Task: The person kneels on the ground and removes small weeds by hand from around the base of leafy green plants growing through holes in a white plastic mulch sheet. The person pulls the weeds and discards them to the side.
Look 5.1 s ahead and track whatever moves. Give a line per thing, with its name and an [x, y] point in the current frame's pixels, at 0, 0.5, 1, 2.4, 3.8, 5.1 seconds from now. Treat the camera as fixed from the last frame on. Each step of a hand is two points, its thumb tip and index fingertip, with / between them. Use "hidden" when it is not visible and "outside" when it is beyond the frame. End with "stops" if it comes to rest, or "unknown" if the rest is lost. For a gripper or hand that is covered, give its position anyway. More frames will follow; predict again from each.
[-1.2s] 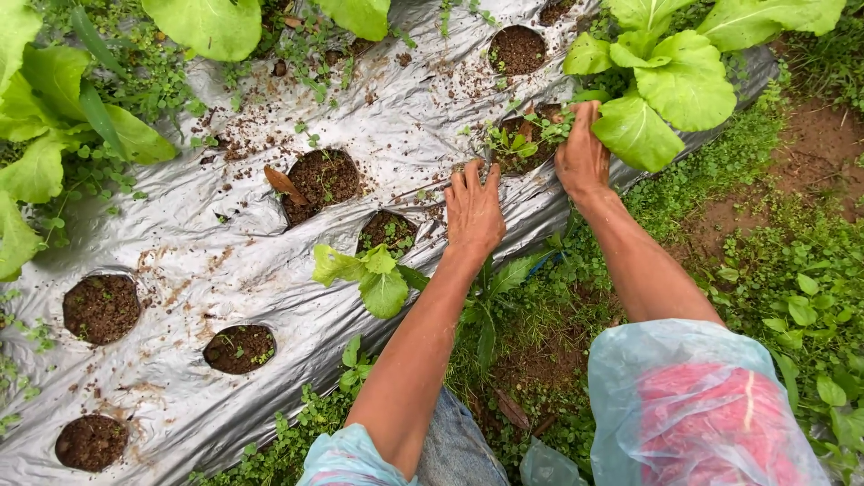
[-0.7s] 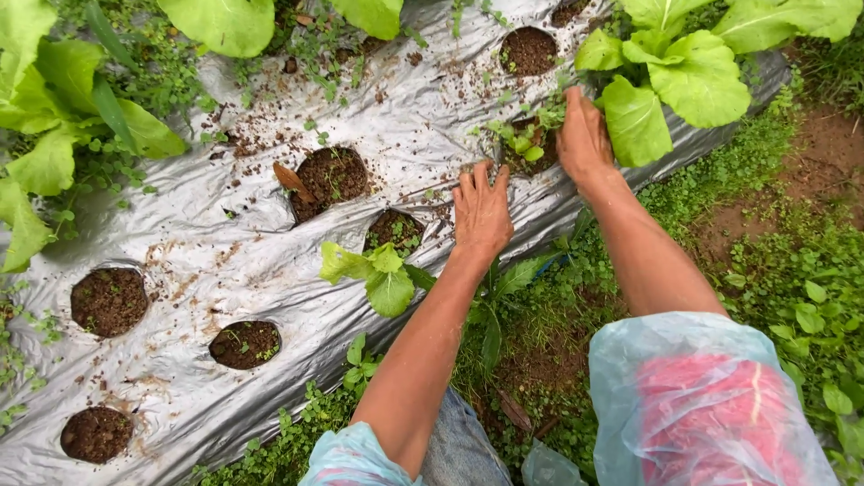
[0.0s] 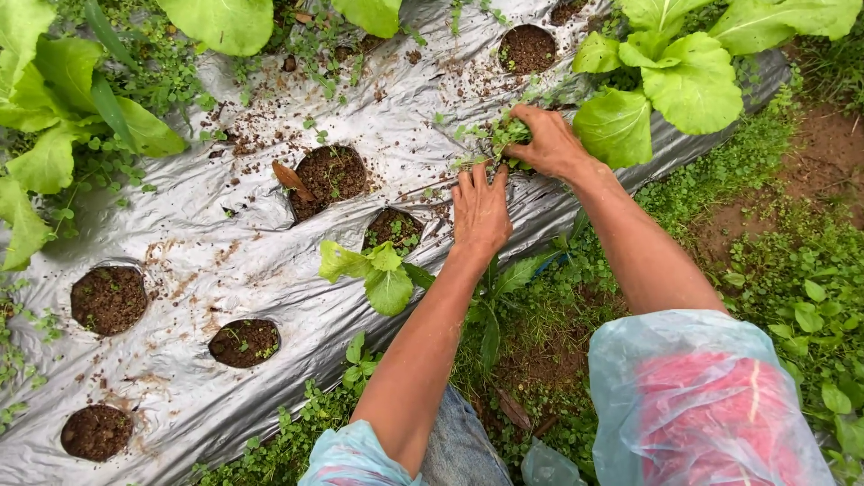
bunch of small green weeds: [505, 134] [556, 106] [569, 152] [550, 242] hidden hidden
left hand: [489, 214]/[501, 176] [479, 216]/[501, 170] [486, 213]/[501, 174] [534, 266]/[537, 256] [386, 267]/[383, 249] [148, 295]/[134, 281]
right hand: [512, 148]/[505, 127] [558, 103]/[561, 88] [577, 151]/[582, 147] [532, 257]/[533, 239] [399, 238]/[389, 222] [220, 287]/[217, 279]

